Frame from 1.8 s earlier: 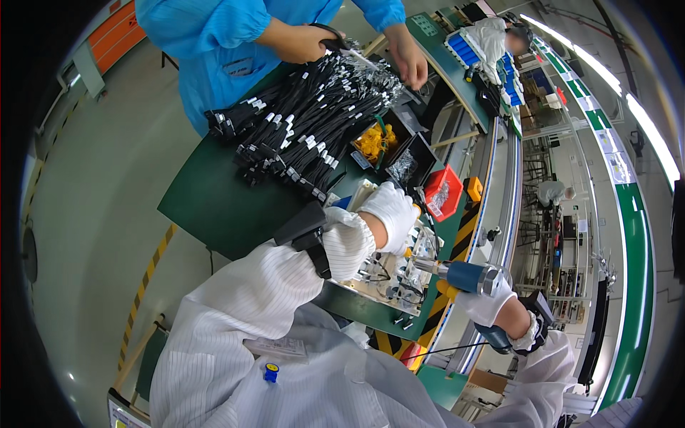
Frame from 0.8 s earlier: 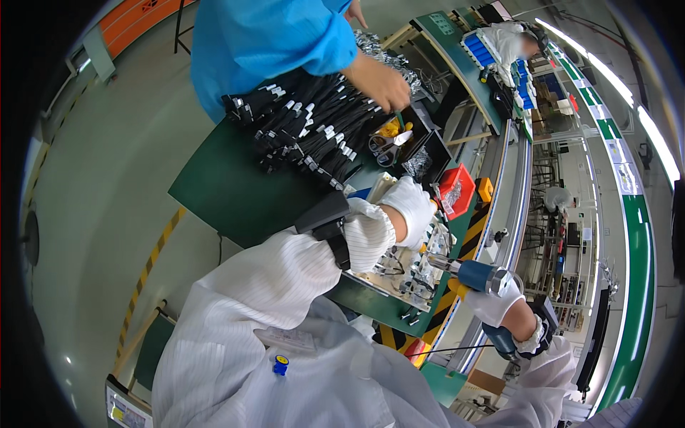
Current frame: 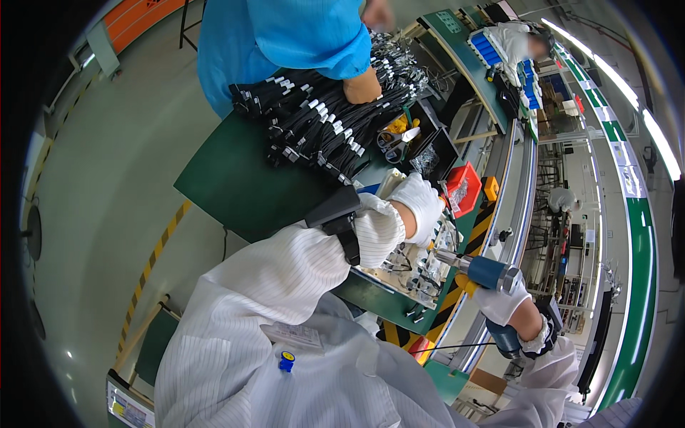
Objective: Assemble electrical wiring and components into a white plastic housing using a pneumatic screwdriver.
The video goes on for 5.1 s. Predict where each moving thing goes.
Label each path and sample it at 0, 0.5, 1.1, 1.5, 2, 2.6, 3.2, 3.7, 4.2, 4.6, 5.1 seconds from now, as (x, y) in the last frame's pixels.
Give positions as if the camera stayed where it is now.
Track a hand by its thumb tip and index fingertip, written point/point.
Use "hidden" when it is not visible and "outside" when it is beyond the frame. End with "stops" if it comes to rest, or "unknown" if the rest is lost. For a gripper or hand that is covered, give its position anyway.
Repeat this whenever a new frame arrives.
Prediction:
blue pneumatic rivet gun: (488, 273) (495, 273) (489, 274) (484, 266) (508, 230) (476, 202) (494, 221) (498, 258) (507, 255) stops
black wire harness with white labels: (452, 217) (452, 219) (452, 219) (452, 219) (448, 223) (454, 251) (456, 256) (450, 251) (464, 226) (454, 219) (450, 217)
right hand: (470, 286)/(466, 277) (466, 283)/(471, 278) (464, 288)/(468, 284) (459, 281)/(462, 277) (485, 230)/(480, 228) (465, 200)/(465, 199) (481, 213)/(481, 210) (475, 249)/(483, 251) (444, 238)/(447, 231) (435, 239)/(443, 233) (437, 239)/(441, 232)

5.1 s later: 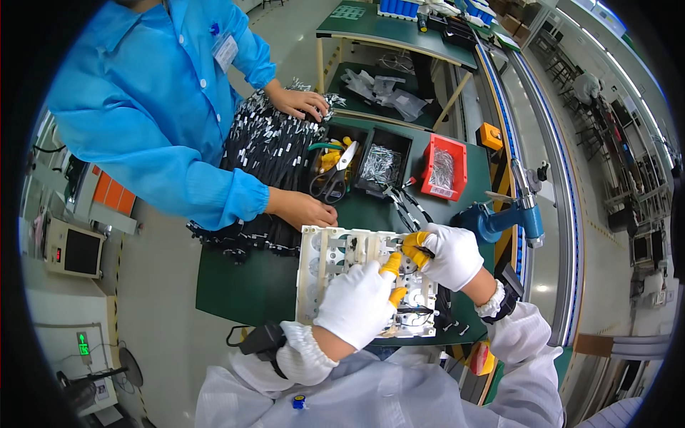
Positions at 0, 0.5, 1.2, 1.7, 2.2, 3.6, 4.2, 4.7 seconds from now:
blue pneumatic rivet gun: (518, 215) (518, 215) (518, 215) (518, 215) (518, 215) (522, 218) (476, 215) (447, 233)
black wire harness with white labels: (414, 221) (416, 220) (441, 269) stops
left hand: (396, 295)/(383, 283) (396, 291)/(382, 278) (394, 293)/(384, 281) (395, 297)/(385, 279) (390, 289)/(379, 279) (397, 279)/(391, 261) (388, 284)/(385, 273) (393, 281)/(385, 276)
right hand: (416, 251)/(414, 243) (414, 256)/(415, 247) (391, 168)/(389, 161) (393, 167)/(389, 162) (413, 194)/(405, 172) (500, 228)/(508, 224) (464, 247)/(460, 242) (445, 260)/(445, 252)

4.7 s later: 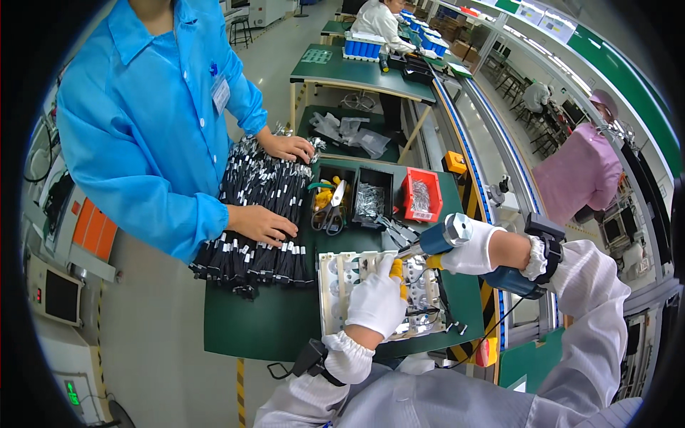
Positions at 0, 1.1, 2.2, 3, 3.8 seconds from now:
blue pneumatic rivet gun: (442, 238) (455, 190) (473, 210) (480, 225) (489, 228)
left hand: (398, 292)/(390, 290) (390, 295)/(382, 278) (392, 287)/(395, 264) (394, 286)/(396, 263) (393, 285)/(388, 277)
right hand: (442, 261)/(440, 256) (436, 194)/(441, 192) (448, 209)/(449, 203) (454, 215)/(455, 208) (461, 252)/(470, 244)

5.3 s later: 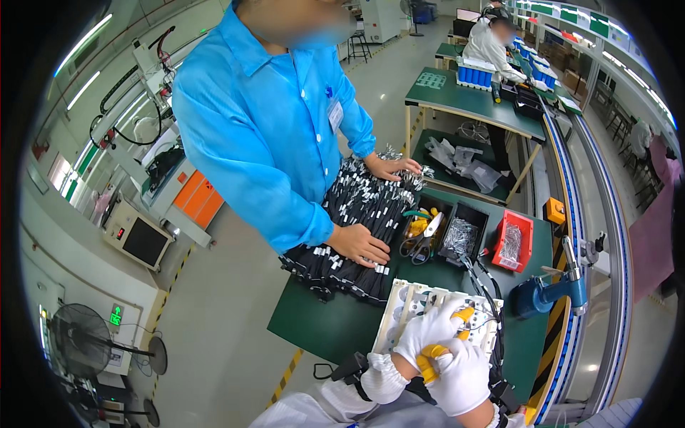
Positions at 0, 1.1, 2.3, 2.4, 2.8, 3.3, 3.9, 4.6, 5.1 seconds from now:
left hand: (460, 328)/(463, 308) (451, 333)/(453, 320) (454, 337)/(460, 315) (451, 341)/(458, 316) (459, 332)/(462, 310) (446, 326)/(456, 309) (449, 329)/(456, 308) (458, 325)/(458, 314) (457, 366)/(462, 350)
right hand: (425, 363)/(433, 357) (424, 369)/(429, 362) (438, 381)/(442, 366) (485, 377)/(502, 342) unknown

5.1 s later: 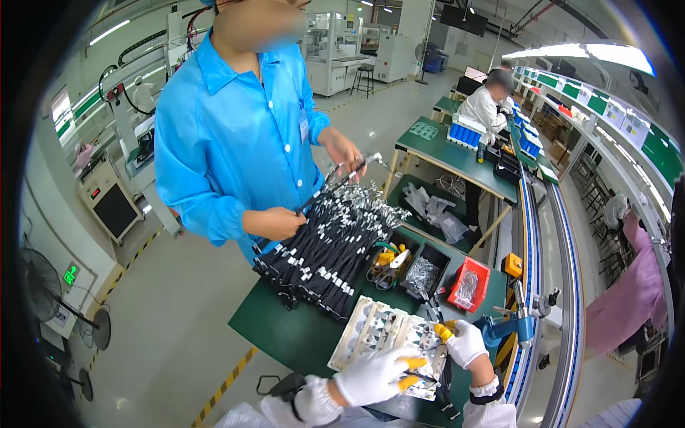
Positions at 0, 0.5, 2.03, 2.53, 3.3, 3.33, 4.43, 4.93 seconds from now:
black wire harness with white labels: (441, 340) (443, 331) (454, 332) stops
small bunch of silver rivets: hidden hidden (396, 325) (394, 329) (394, 323) (394, 323) (379, 328) (377, 324)
left hand: (410, 377)/(416, 364) (373, 366)/(378, 354) (379, 323)/(378, 320) (377, 334)/(375, 325) (378, 323)/(376, 321) (378, 322)/(376, 321) (372, 326)/(369, 323) (369, 319)/(374, 315)
right hand: (442, 332)/(449, 324) (439, 327)/(445, 319) (404, 335)/(400, 334) (409, 334)/(402, 330) (404, 334)/(404, 329) (405, 333)/(405, 328) (393, 338)/(391, 330) (389, 333)/(392, 327)

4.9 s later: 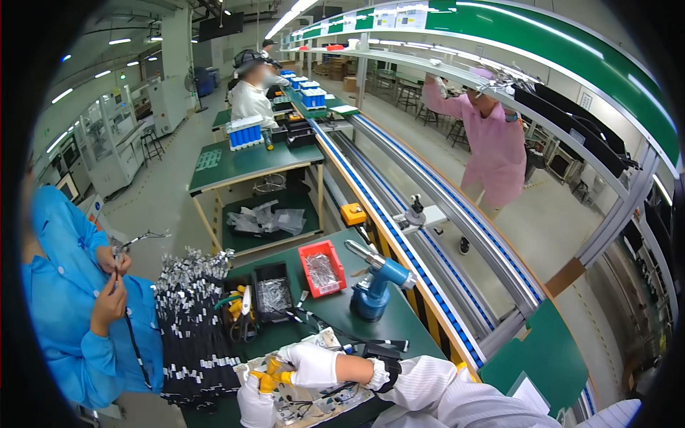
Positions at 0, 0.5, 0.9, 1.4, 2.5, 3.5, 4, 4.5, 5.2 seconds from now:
small bunch of silver rivets: (274, 377) (271, 370) (268, 364) (265, 356) (268, 364) (271, 363) (269, 359) hidden hidden
left hand: (264, 378)/(267, 370) (266, 379)/(263, 367) (267, 381)/(257, 370) (258, 362)/(260, 357) (268, 370)/(263, 362) (260, 369)/(257, 363) (255, 365)/(254, 359) (250, 361)/(254, 362) (257, 359)/(259, 357)
right hand: (288, 378)/(286, 369) (281, 375)/(278, 374) (283, 376)/(278, 380) (277, 363)/(275, 355) (281, 370)/(278, 365) (287, 370)/(288, 375) (281, 369)/(278, 366) (287, 371)/(283, 363) (277, 362)/(278, 357)

